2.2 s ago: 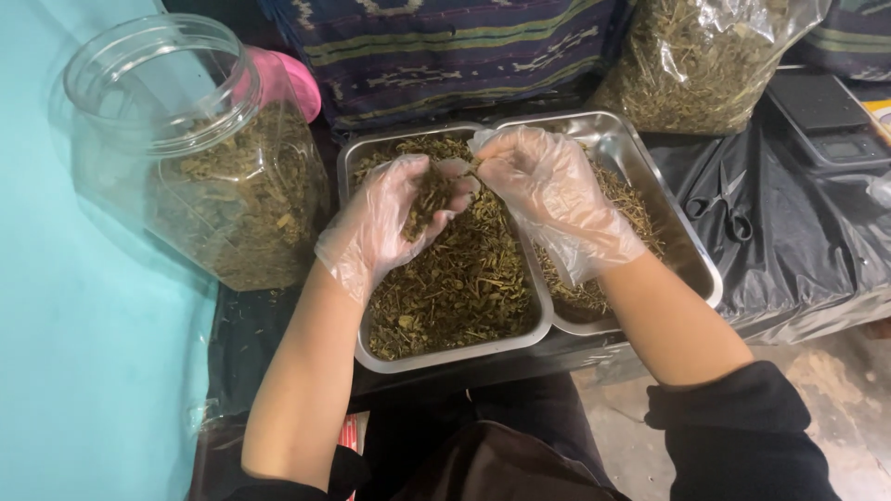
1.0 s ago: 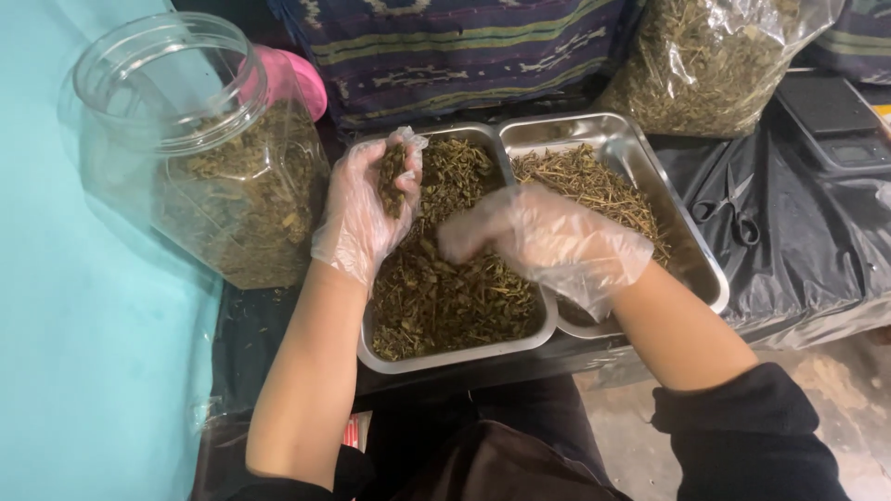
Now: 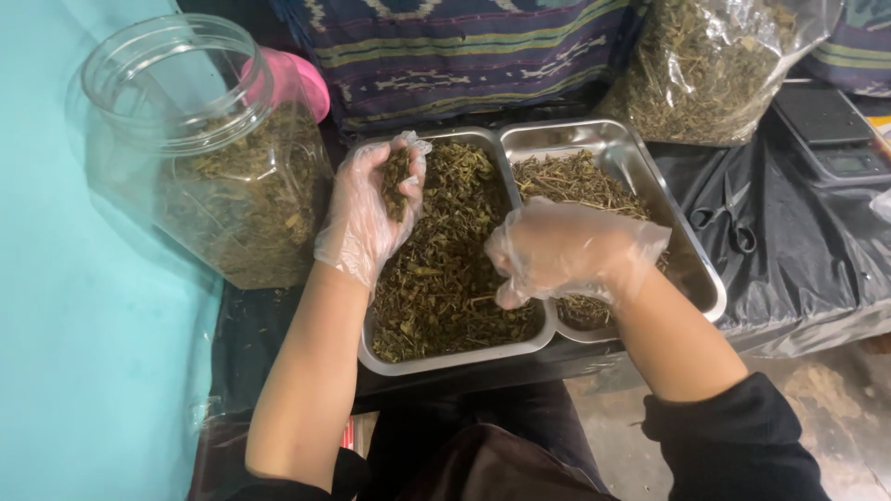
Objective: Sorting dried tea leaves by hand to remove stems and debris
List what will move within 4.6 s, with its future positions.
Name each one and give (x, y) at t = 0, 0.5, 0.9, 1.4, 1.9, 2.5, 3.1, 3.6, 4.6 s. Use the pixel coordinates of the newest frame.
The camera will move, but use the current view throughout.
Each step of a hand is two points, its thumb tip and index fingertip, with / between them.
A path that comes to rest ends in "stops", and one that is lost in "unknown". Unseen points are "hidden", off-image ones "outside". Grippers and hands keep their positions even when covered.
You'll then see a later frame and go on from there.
handful of dried tea leaves: (397, 184) (395, 182) (396, 181) (398, 183) (398, 184) (411, 185) (426, 203) (406, 186) (406, 190)
left hand: (389, 146)/(404, 141) (389, 146)/(403, 142) (391, 145)/(403, 142) (393, 145)/(406, 142) (394, 146)/(408, 143) (408, 151)/(426, 153) (418, 161)/(438, 171) (407, 156)/(423, 151) (407, 158)/(424, 159)
right hand: (495, 301)/(506, 285) (474, 190)/(483, 208) (495, 236)/(482, 229) (483, 243)/(464, 247) (505, 226)/(489, 228) (496, 223)/(482, 222) (462, 207)/(453, 223) (494, 256)/(491, 259) (485, 245)/(493, 229)

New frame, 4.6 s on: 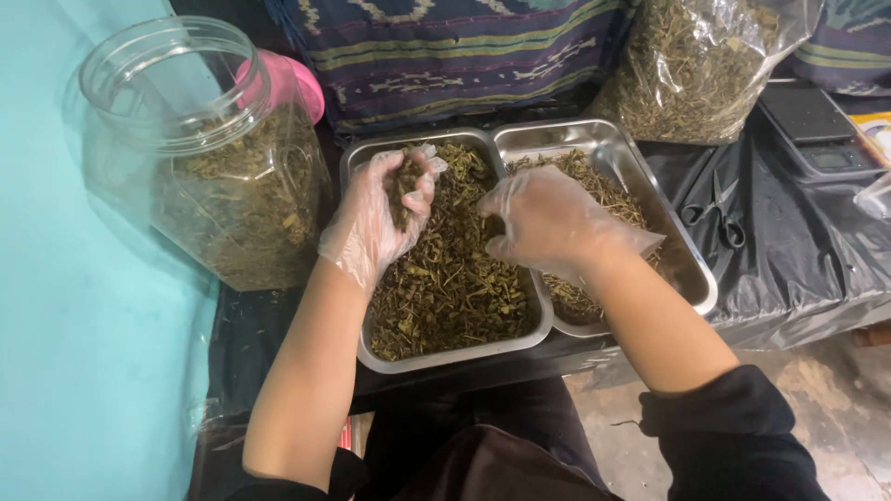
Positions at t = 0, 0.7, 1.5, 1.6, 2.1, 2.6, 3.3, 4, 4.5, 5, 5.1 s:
handful of dried tea leaves: (404, 188) (415, 190) (433, 215) (434, 203) (403, 169) (135, 2) hidden hidden hidden hidden hidden
left hand: (405, 156)/(422, 157) (415, 158)/(434, 163) (441, 169)/(469, 178) (437, 162)/(462, 176) (417, 117)/(426, 149) outside (227, 4)/(279, 58) outside/(401, 76) (445, 146)/(464, 160) (424, 148)/(449, 155) (426, 151)/(448, 159)
right hand: (484, 240)/(491, 225) (501, 196)/(472, 188) (467, 194)/(445, 186) (485, 177)/(453, 166) (457, 225)/(444, 202) (460, 225)/(445, 204) (461, 225)/(445, 202) (491, 181)/(473, 184) (481, 241)/(457, 216) (467, 216)/(447, 209) (433, 260)/(415, 249)

